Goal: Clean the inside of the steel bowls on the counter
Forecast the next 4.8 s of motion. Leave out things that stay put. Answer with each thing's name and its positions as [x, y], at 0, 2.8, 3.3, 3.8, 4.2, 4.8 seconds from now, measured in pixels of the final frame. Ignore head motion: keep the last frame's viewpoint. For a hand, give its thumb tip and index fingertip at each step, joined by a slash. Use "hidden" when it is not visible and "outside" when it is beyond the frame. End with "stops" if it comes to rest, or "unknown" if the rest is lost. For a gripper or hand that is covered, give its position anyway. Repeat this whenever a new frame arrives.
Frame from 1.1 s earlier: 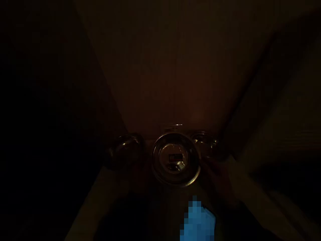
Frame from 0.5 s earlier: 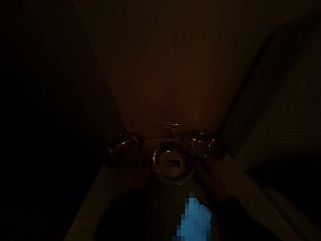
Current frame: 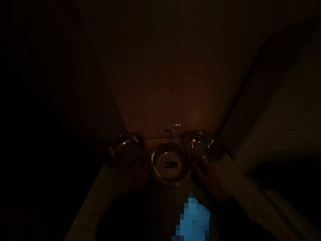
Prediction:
stack of nested steel bowls: [203, 145] [192, 137] [173, 146] [172, 155] [172, 159] [171, 161]
left hand: [149, 156]/[152, 154] [169, 126]/[171, 125] [149, 141]/[152, 137] [148, 150]/[149, 145] [149, 153]/[149, 149] [148, 157]/[149, 154]
right hand: [191, 161]/[188, 155] [218, 138]/[211, 134] [198, 144]/[195, 138] unknown

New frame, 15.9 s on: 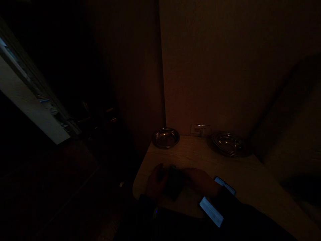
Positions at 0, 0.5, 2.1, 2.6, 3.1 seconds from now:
left hand: [166, 173]/[163, 164] [165, 171]/[166, 166] [160, 146]/[162, 146] [160, 147]/[162, 147] [157, 147]/[157, 146]
right hand: [184, 179]/[177, 174] [183, 185]/[182, 180] [170, 147]/[167, 148] [171, 146]/[167, 147] unknown

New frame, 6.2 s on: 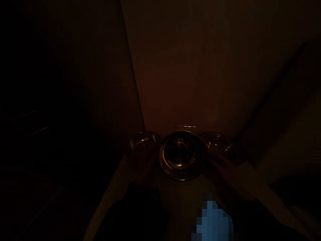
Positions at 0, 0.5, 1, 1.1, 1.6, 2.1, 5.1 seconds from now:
shiny steel bowl: [182, 155] [184, 160] [183, 162] [184, 163] [184, 169] [183, 168] [188, 170]
left hand: [159, 150]/[159, 145] [159, 153]/[159, 151] [158, 153]/[160, 151] [157, 153]/[159, 151] [160, 154]/[161, 154] [161, 155]/[162, 156] [167, 150]/[168, 151]

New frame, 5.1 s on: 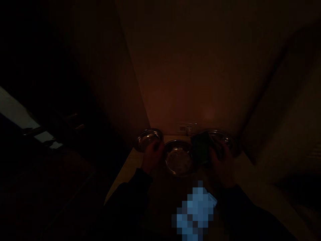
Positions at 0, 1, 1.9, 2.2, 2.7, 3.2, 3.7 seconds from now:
dark green cleaning cloth: [202, 148] [201, 153] [201, 154] [202, 154] [190, 143] [181, 133] [182, 137]
left hand: [163, 142]/[165, 143] [162, 148]/[163, 144] [161, 148]/[163, 145] [163, 150]/[165, 147] [168, 152]/[170, 149] [175, 126]/[177, 125] [177, 128]/[179, 128]
right hand: [210, 147]/[212, 137] [204, 153]/[205, 145] [205, 154]/[205, 146] [207, 151]/[209, 144] [196, 134]/[196, 136] unknown

